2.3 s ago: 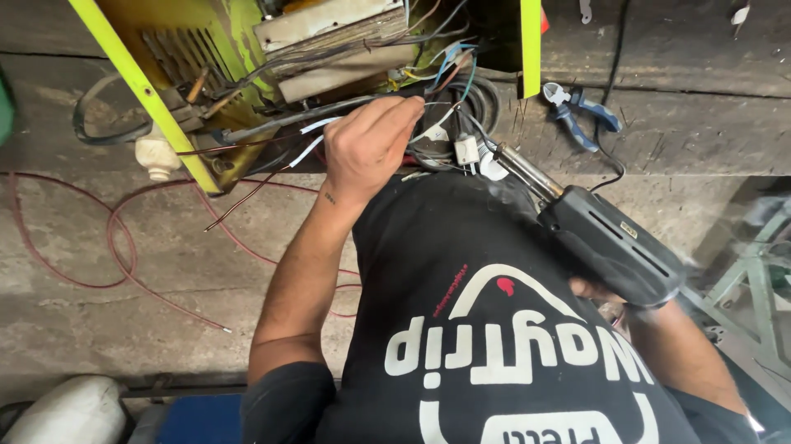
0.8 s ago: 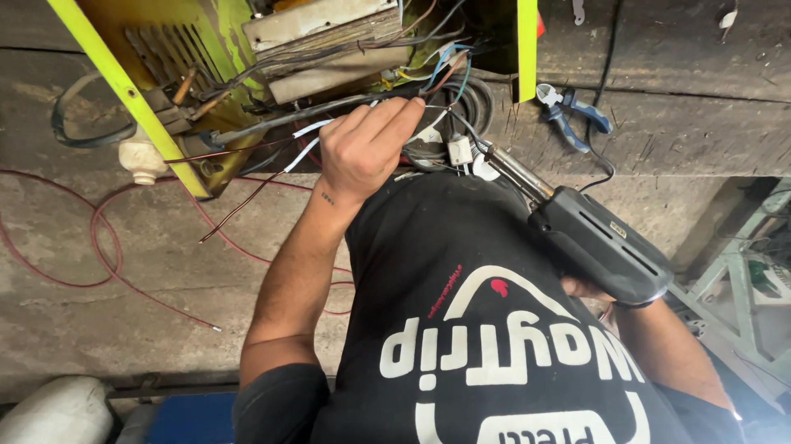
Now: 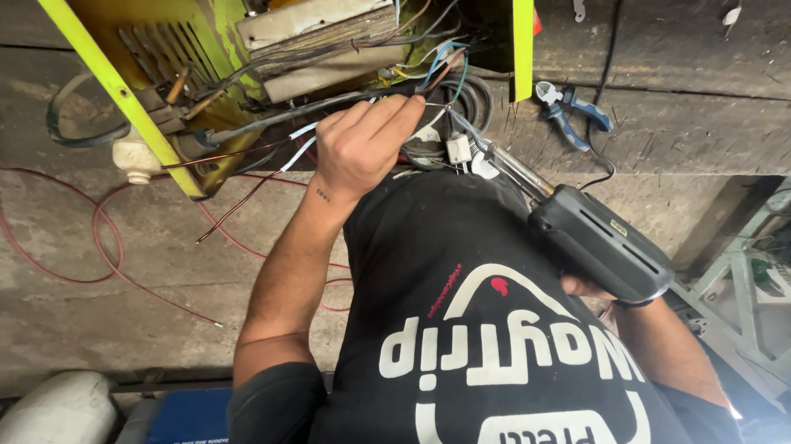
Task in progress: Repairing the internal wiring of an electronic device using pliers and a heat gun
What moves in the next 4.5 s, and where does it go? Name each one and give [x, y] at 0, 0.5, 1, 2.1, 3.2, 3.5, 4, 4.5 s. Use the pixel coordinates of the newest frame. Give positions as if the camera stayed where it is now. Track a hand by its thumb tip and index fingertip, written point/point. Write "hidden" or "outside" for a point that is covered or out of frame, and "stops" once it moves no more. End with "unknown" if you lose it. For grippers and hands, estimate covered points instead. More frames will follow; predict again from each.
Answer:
left hand: [400, 117]/[425, 99] [400, 117]/[426, 100] [400, 112]/[425, 98] [409, 108]/[436, 92] [411, 113]/[435, 97] [414, 111]/[437, 97] [415, 114]/[438, 99] [417, 105]/[423, 111]

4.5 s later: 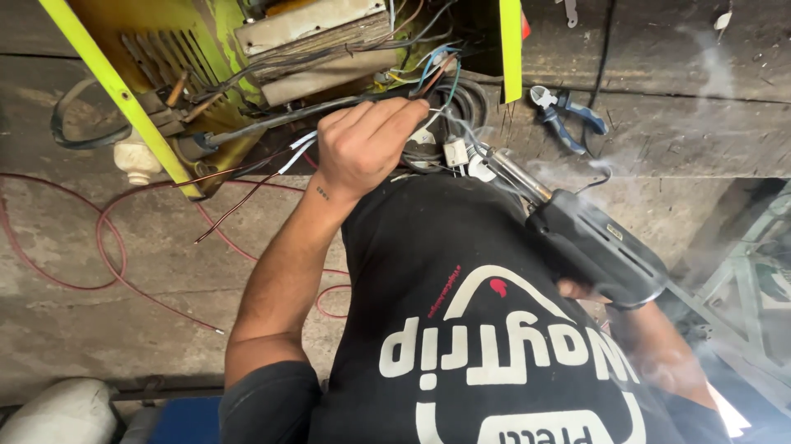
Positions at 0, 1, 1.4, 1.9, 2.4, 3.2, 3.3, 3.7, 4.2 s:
black soldering gun: [592, 244] [656, 181] [692, 129] [704, 85] stops
white solder spool: [481, 169] [481, 169] [481, 169] [481, 169] [481, 169] [547, 153] [589, 108] [644, 9] [654, 5]
strand of solder wire: [436, 111] [432, 190] [413, 190] [402, 183] [408, 195] [473, 200] [488, 155] [534, 28] [559, 50]
left hand: [418, 102]/[424, 108] [399, 210]/[394, 197] [373, 199]/[355, 179] [363, 226]/[327, 221] [376, 236]/[374, 228] [448, 252]/[439, 239] [470, 236]/[444, 216] [478, 209]/[474, 187] [293, 219]/[296, 201]
right hand: [559, 291]/[534, 224] [637, 196]/[659, 190] [673, 166]/[740, 117] [701, 117]/[758, 57] [729, 136]/[752, 93] [547, 172]/[543, 142] [582, 135]/[589, 95] [624, 29]/outside [583, 81]/[611, 52]

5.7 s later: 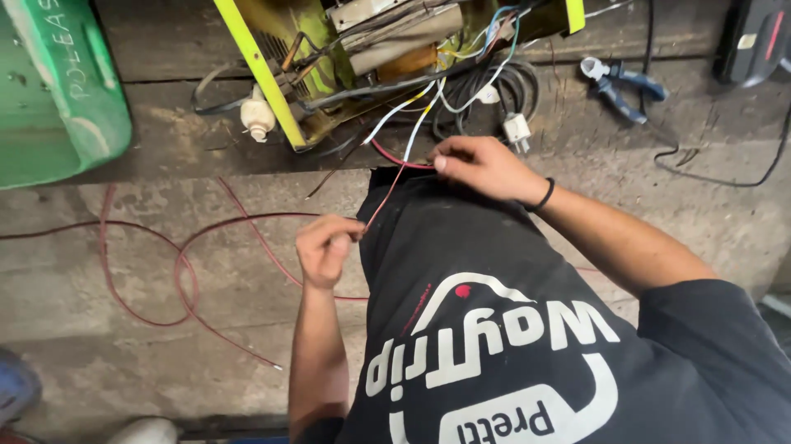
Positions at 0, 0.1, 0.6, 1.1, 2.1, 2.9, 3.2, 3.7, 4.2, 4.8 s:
copper lead with white and yellow sleeve: [407, 158] [411, 158] [428, 141] [429, 163] [446, 161] [426, 144] [443, 163] [476, 161] [468, 169] [422, 123]
left hand: [350, 233]/[364, 221] [339, 208]/[355, 200] [427, 219]/[434, 208] [429, 211]/[426, 186] [413, 235]/[416, 207] [345, 126]/[356, 111] [358, 76]/[375, 63] [362, 42]/[369, 39] [377, 42]/[381, 38] [379, 42]/[384, 36]
right hand: [437, 163]/[434, 158] [429, 145]/[417, 152] [426, 156]/[420, 123] [448, 210]/[432, 185] [556, 222]/[544, 212] [399, 192]/[419, 158] [427, 217]/[429, 201] [507, 203]/[497, 194] [481, 194]/[471, 178] [409, 154]/[413, 138]

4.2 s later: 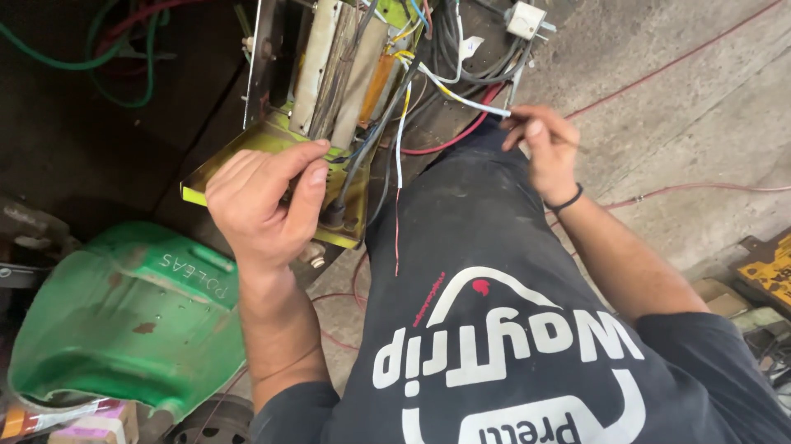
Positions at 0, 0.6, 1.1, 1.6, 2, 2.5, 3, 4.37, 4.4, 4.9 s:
copper lead with white and yellow sleeve: [501, 112] [420, 146] [454, 155] [454, 155] [454, 155] [454, 155] [454, 155] [470, 144] [470, 143] [501, 55]
white wire with paper tag: [465, 48] [465, 48] [465, 48] [473, 37] [471, 37] [462, 20] [454, 21] [472, 11] stops
left hand: [326, 163]/[327, 146] [327, 163]/[327, 145] [326, 164]/[327, 149] [321, 164]/[327, 153] [323, 163]/[329, 151] [325, 162]/[330, 152] [328, 161]/[332, 149] [325, 176]/[324, 161] stops
right hand: [533, 122]/[512, 110] [432, 175]/[425, 156] [476, 124]/[475, 104] [449, 54]/[445, 51] [453, 75]/[460, 46] [469, 8]/[474, 20] outside/[459, 6] [445, 134]/[433, 110] [443, 130]/[431, 108] [465, 57]/[451, 51]

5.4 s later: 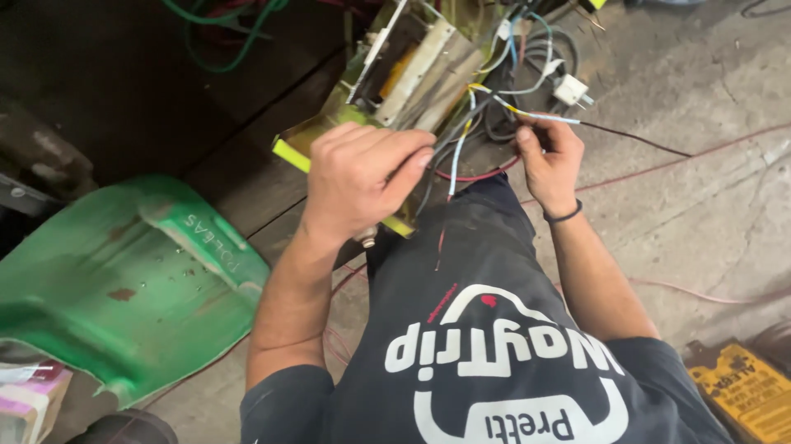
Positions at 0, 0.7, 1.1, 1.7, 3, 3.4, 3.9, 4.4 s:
green and yellow wire bundle: hidden hidden hidden hidden hidden hidden [341, 15] [291, 59]
left hand: [430, 150]/[431, 142] [423, 157]/[428, 144] [436, 142]/[436, 132] [386, 123]/[393, 113] [413, 252]/[398, 240] [307, 232]/[305, 218] [329, 3]/outside [276, 58]/[268, 50]
right hand: [523, 131]/[524, 120] [504, 126]/[504, 119] [523, 156]/[522, 148] [530, 160]/[524, 157] [557, 84]/[552, 76] [548, 116]/[547, 102] [577, 167]/[575, 157] [570, 190]/[566, 180]

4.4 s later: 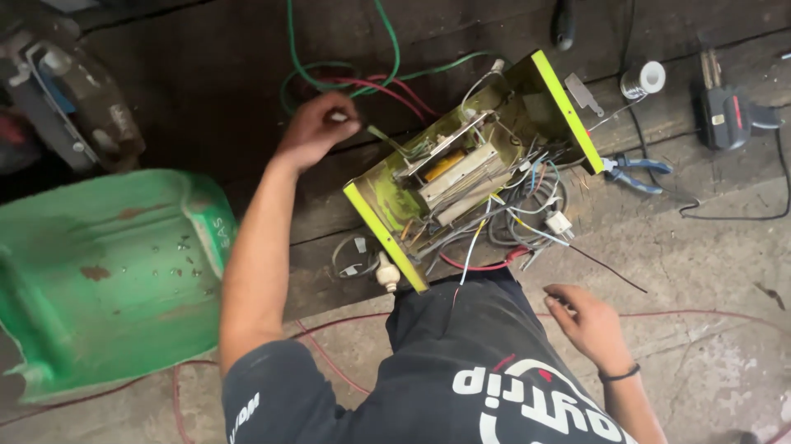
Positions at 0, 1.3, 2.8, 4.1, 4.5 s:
lime-green open device chassis with transformer: [463, 173] [433, 202] [469, 175] [481, 214] [481, 214]
green and yellow wire bundle: [374, 132] [419, 245] [419, 245] [461, 241] [481, 253]
left hand: [359, 127]/[355, 119] [345, 286]/[383, 278] [505, 277]/[496, 262] [424, 291]/[422, 294] [442, 298]/[443, 301]
right hand: [550, 302]/[547, 293] [482, 143]/[488, 93] [576, 207]/[574, 190] [427, 271]/[427, 275] [448, 284]/[446, 288]

